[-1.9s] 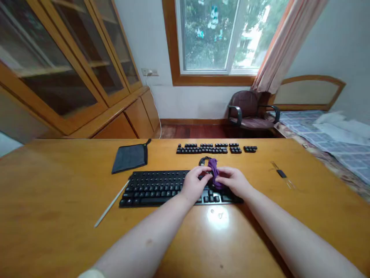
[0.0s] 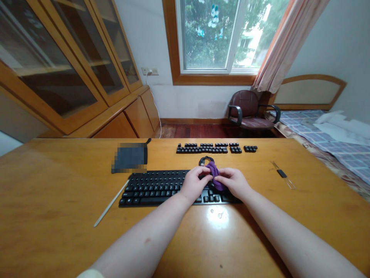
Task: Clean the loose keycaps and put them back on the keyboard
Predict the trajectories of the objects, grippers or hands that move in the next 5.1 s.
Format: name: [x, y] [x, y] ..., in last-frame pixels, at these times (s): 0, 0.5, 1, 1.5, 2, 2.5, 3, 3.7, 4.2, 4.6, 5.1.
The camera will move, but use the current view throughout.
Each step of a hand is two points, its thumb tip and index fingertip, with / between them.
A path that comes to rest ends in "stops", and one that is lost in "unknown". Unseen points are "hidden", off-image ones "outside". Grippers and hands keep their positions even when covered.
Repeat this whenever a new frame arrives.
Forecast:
purple cloth: [215, 175] [215, 177] [218, 176] [215, 174] [219, 177] [218, 176] [225, 172] [227, 176] [224, 176] [223, 178] [250, 169]
black keycap: [211, 173] [212, 173] [212, 173] [211, 173] [213, 174] [213, 174] [212, 171] [214, 174] [214, 173] [215, 175] [235, 161]
right hand: [215, 179]/[212, 174] [215, 178]/[211, 175] [217, 174]/[213, 173] [215, 178]/[211, 171] [217, 175]/[215, 175] [217, 174]/[215, 173] [228, 167]/[226, 163] [217, 175]/[214, 172] [216, 176]/[213, 172] [216, 180]/[212, 173] [236, 167]/[234, 161]

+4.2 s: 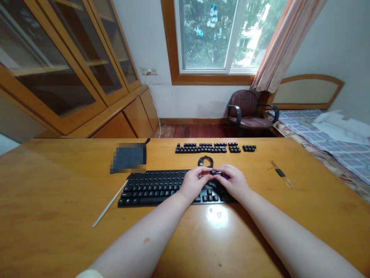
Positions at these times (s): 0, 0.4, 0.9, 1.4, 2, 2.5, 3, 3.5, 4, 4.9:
black keyboard: [178, 188] [178, 188] [178, 188] [178, 188] [178, 188] [178, 188] [181, 187] [207, 185] stops
purple cloth: [223, 175] [222, 177] [248, 168] [247, 198] [249, 203] [248, 206] [252, 200] [256, 195] [260, 191] [261, 188]
black keycap: [213, 172] [213, 175] [234, 161] [222, 184] [221, 184] hidden hidden hidden hidden hidden
left hand: [212, 175]/[212, 171] [211, 176]/[211, 175] [210, 172]/[212, 176] [210, 173]/[213, 176] [210, 173]/[212, 176] [210, 173]/[212, 176] [212, 179]/[214, 181] [206, 175]/[208, 173] stops
right hand: [215, 176]/[212, 172] [215, 179]/[211, 172] [235, 166]/[233, 161] [223, 186]/[222, 185] [221, 186]/[222, 185] [221, 186]/[222, 185] [221, 186]/[220, 187] [244, 183]/[240, 183] [245, 158]/[244, 157] [245, 157]/[245, 160]

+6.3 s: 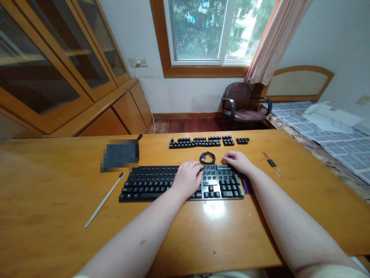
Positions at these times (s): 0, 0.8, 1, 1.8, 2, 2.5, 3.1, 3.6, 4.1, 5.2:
purple cloth: [246, 184] [249, 174] [250, 174] [249, 174] [221, 157] [210, 165] [208, 159] [207, 168] [201, 163] [205, 169]
black keycap: [239, 143] [239, 143] [239, 143] [240, 143] [211, 154] [200, 165] [200, 162] [199, 162] [196, 162] [199, 163]
left hand: [202, 172]/[204, 167] [203, 173]/[203, 166] [203, 173]/[203, 166] [203, 173]/[204, 163] [205, 173]/[205, 159] [202, 169]/[204, 162] [198, 166]/[200, 162] [200, 166]/[199, 163] [195, 162]/[196, 159] [200, 167]/[199, 160]
right hand: [224, 159]/[224, 162] [242, 146]/[252, 137] [242, 145]/[250, 138] [240, 146]/[240, 145] [212, 155]/[214, 153] [200, 165]/[203, 160] [209, 158]/[210, 154] [208, 158]/[202, 161] [199, 168]/[198, 159] [202, 164]/[201, 163]

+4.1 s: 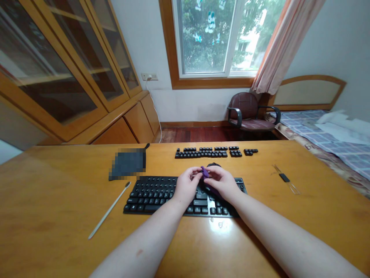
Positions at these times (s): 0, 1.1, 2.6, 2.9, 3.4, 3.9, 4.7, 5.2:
purple cloth: [207, 175] [211, 182] [211, 181] [214, 181] [210, 180] [212, 181] [220, 185] [217, 179]
left hand: [201, 174]/[202, 170] [206, 179]/[205, 172] [204, 177]/[204, 173] [204, 178]/[206, 171] stops
right hand: [205, 180]/[204, 171] [208, 176]/[207, 174] [208, 177]/[204, 173] [211, 173]/[208, 173] [207, 178]/[202, 172] [208, 177]/[205, 173] [216, 173]/[217, 172] [207, 179]/[206, 175]

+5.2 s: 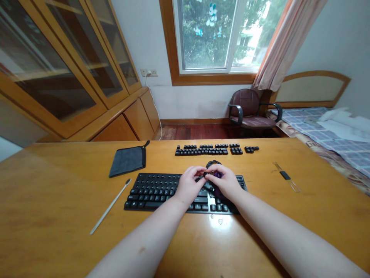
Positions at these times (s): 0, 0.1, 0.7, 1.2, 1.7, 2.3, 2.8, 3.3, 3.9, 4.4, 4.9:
purple cloth: [218, 176] [218, 176] [254, 189] [264, 182] [274, 189] [286, 196] hidden hidden [244, 161] [226, 176] [215, 175]
black keycap: [205, 175] [205, 175] [258, 159] [248, 180] [238, 188] [239, 189] [238, 189] [238, 189] hidden hidden hidden
black keycap: hidden hidden hidden [248, 151] [248, 151] [248, 151] [248, 151] [250, 152] [228, 157] [205, 174] [212, 174]
left hand: [206, 178]/[206, 171] [205, 177]/[205, 170] [207, 177]/[207, 167] [206, 176]/[207, 169] [207, 177]/[207, 171] [206, 176]/[208, 170] [206, 176]/[208, 171] [206, 176]/[208, 170] [207, 178]/[208, 166] [207, 178]/[209, 175] [215, 190]/[216, 184]
right hand: [207, 176]/[207, 173] [207, 176]/[207, 172] [257, 162]/[255, 153] [251, 181]/[249, 179] [240, 188]/[237, 187] [239, 187]/[244, 186] [256, 159]/[259, 157] [252, 154]/[253, 150] [229, 157]/[233, 157] [208, 174]/[210, 171] [216, 167]/[208, 158]

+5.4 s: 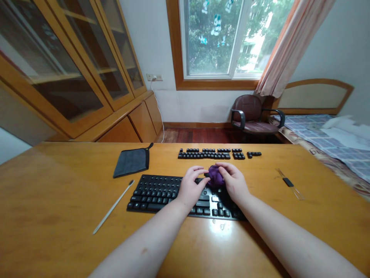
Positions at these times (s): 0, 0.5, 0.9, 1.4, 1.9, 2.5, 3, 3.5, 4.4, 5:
right hand: [220, 168]/[216, 165] [212, 176]/[213, 170] [211, 180]/[211, 171] [211, 179]/[210, 172] [211, 178]/[210, 173] [213, 175]/[212, 172] [212, 178]/[212, 170] [212, 178]/[213, 174] [209, 181]/[210, 173] [210, 179]/[209, 174]

